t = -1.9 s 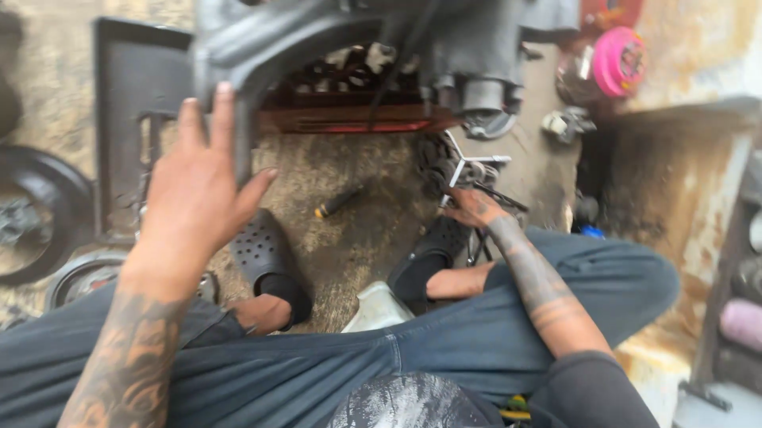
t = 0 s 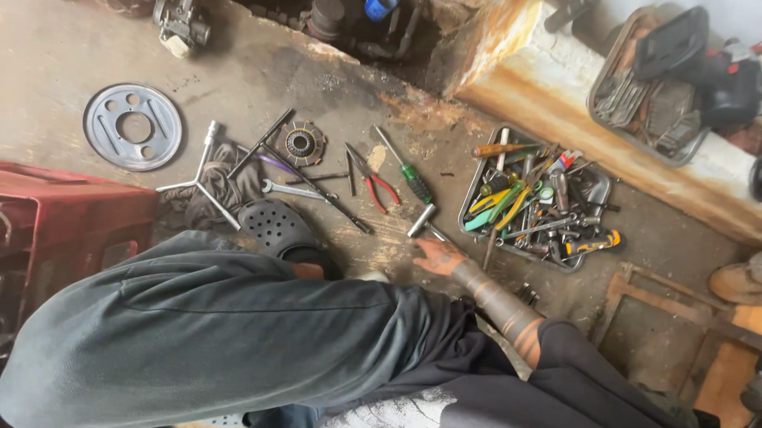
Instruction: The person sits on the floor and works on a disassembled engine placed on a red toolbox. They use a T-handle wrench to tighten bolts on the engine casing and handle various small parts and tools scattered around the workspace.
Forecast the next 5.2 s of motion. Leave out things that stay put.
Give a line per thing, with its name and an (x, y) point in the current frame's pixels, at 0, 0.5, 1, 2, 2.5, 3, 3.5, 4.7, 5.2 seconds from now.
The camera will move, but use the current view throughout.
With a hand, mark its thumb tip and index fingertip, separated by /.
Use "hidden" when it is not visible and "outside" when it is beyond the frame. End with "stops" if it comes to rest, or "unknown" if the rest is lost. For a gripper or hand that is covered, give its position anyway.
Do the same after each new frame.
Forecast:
silver Y-shaped socket wrench: (198, 182) (198, 182) (198, 182) (198, 182) (199, 175) (216, 159) (212, 159) (179, 420) (194, 389)
right hand: (412, 263)/(415, 242) (427, 256)/(434, 254) (347, 184)/(341, 162) (345, 191)/(352, 188) (228, 217)/(238, 203) (225, 175)/(233, 169) (191, 180)/(199, 178) outside (188, 393)/(154, 390)

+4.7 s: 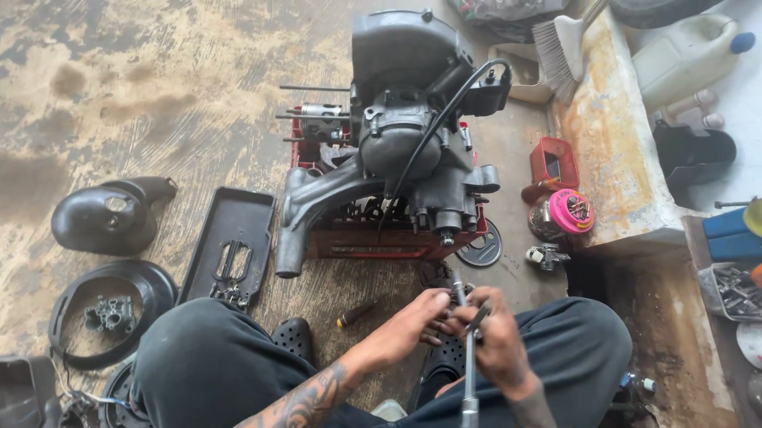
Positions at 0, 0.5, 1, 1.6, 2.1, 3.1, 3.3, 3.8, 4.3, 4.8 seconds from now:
silver Y-shaped socket wrench: (470, 331) (476, 332) (466, 268) (458, 231) (448, 224) (448, 207) (449, 213) (444, 212) (445, 226) (451, 227)
left hand: (442, 297)/(457, 300) (462, 275)/(477, 295) (452, 234)/(460, 235) (438, 235)/(438, 225) (492, 257)/(490, 205) (516, 242)/(491, 246) (521, 234)/(485, 254) (487, 216)/(465, 247) (427, 236)/(441, 244) (426, 260)/(439, 234)
right hand: (450, 324)/(451, 314) (470, 328)/(467, 306) (461, 256)/(459, 230) (459, 211)/(460, 187) (464, 214)/(440, 194) (423, 249)/(415, 260) (414, 247)/(404, 259) (420, 251)/(407, 263) (447, 244)/(453, 246) (492, 251)/(493, 214)

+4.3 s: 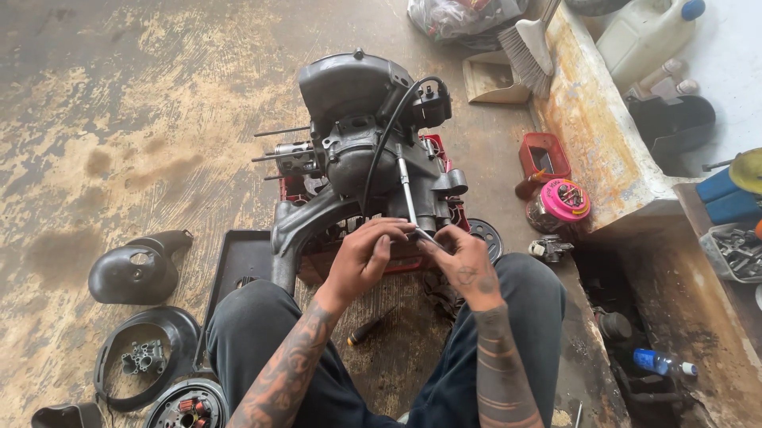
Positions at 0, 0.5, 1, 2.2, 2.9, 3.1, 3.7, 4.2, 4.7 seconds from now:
silver Y-shaped socket wrench: (414, 228) (416, 228) (418, 233) (418, 231) (425, 222) (425, 221) (417, 230) (422, 227) (430, 224)
left hand: (385, 236)/(404, 243) (399, 261)/(407, 236) (410, 254)/(416, 229) (386, 273)/(394, 248) (433, 261)/(440, 259) (434, 259)/(444, 252) (394, 250)/(402, 239) (389, 253)/(386, 249) (400, 264)/(395, 256)
right hand: (421, 245)/(429, 247) (445, 241)/(443, 208) (410, 236)/(411, 201) (457, 244)/(453, 223) (430, 228)/(402, 226) (430, 214)/(413, 218) (417, 220)/(408, 221) (456, 224)/(435, 220) (445, 220)/(431, 207)

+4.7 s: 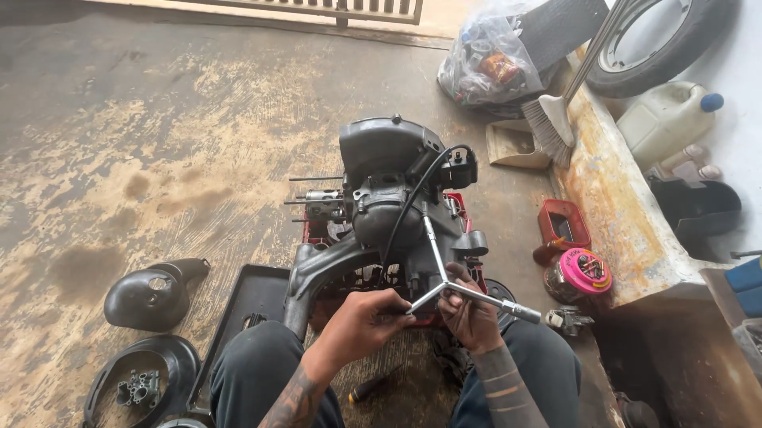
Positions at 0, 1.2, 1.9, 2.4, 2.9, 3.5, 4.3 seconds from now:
silver Y-shaped socket wrench: (446, 284) (424, 286) (436, 285) (419, 284) (430, 293) stops
left hand: (414, 323)/(410, 314) (400, 310)/(383, 254) (398, 325)/(389, 312) (402, 316)/(383, 261) (417, 311)/(420, 301) (410, 313)/(409, 305) (417, 319)/(405, 321)
right hand: (461, 281)/(447, 266) (424, 267)/(418, 281) (435, 271)/(420, 263) (420, 270)/(415, 268) (422, 270)/(424, 273) (433, 276)/(414, 266) (517, 343)/(468, 296)

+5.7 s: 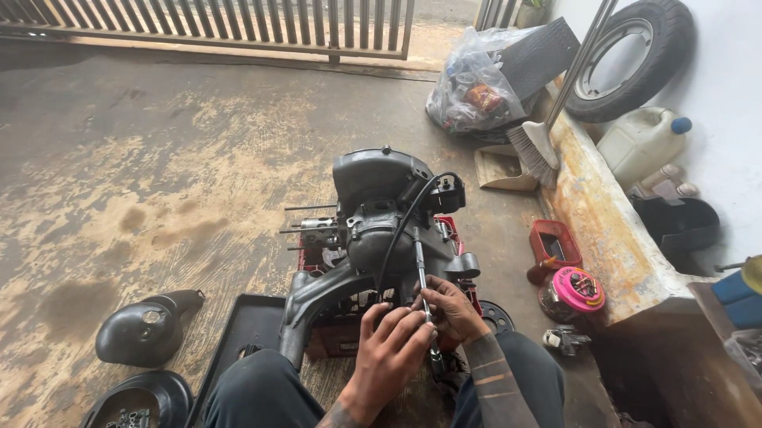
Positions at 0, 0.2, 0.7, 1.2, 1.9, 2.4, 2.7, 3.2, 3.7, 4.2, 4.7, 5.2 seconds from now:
left hand: (431, 330)/(431, 328) (429, 334)/(426, 327) (404, 323)/(405, 319) (419, 332)/(419, 323) (434, 319)/(434, 307) (419, 313)/(414, 316) (418, 316)/(423, 303) (427, 339)/(420, 303) (438, 328)/(448, 320) (431, 322)/(433, 313) (422, 326)/(421, 309) (437, 322)/(439, 313)
right hand: (422, 289)/(417, 288) (426, 292)/(410, 285) (454, 324)/(437, 311) (470, 307)/(455, 307) (487, 293)/(461, 289) (423, 287)/(402, 288) (423, 283)/(408, 291) (435, 286)/(426, 290) (430, 287)/(420, 296) (471, 304)/(451, 299) (505, 289)/(473, 295) (451, 308)/(446, 291)

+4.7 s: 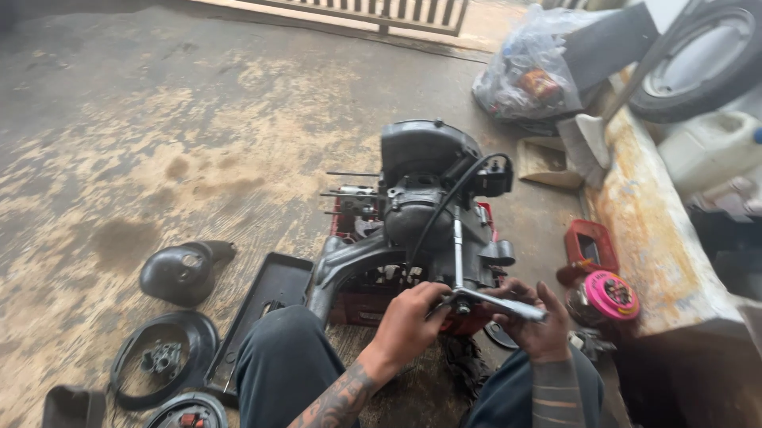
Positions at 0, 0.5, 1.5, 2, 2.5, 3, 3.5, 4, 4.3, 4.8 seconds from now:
left hand: (450, 308)/(450, 291) (466, 306)/(468, 298) (469, 335)/(468, 327) (455, 324)/(476, 303) (450, 311)/(466, 296) (463, 312)/(469, 292) (461, 305)/(468, 290) (476, 357)/(498, 342) (446, 315)/(459, 305) (439, 302)/(439, 290)
right hand: (540, 284)/(505, 286) (480, 295)/(477, 277) (450, 279)/(441, 273) (451, 278)/(444, 275) (457, 283)/(441, 267) (452, 272)/(443, 268) (475, 267)/(456, 264) (460, 264)/(454, 276) (453, 268)/(452, 278) (458, 279)/(446, 274)

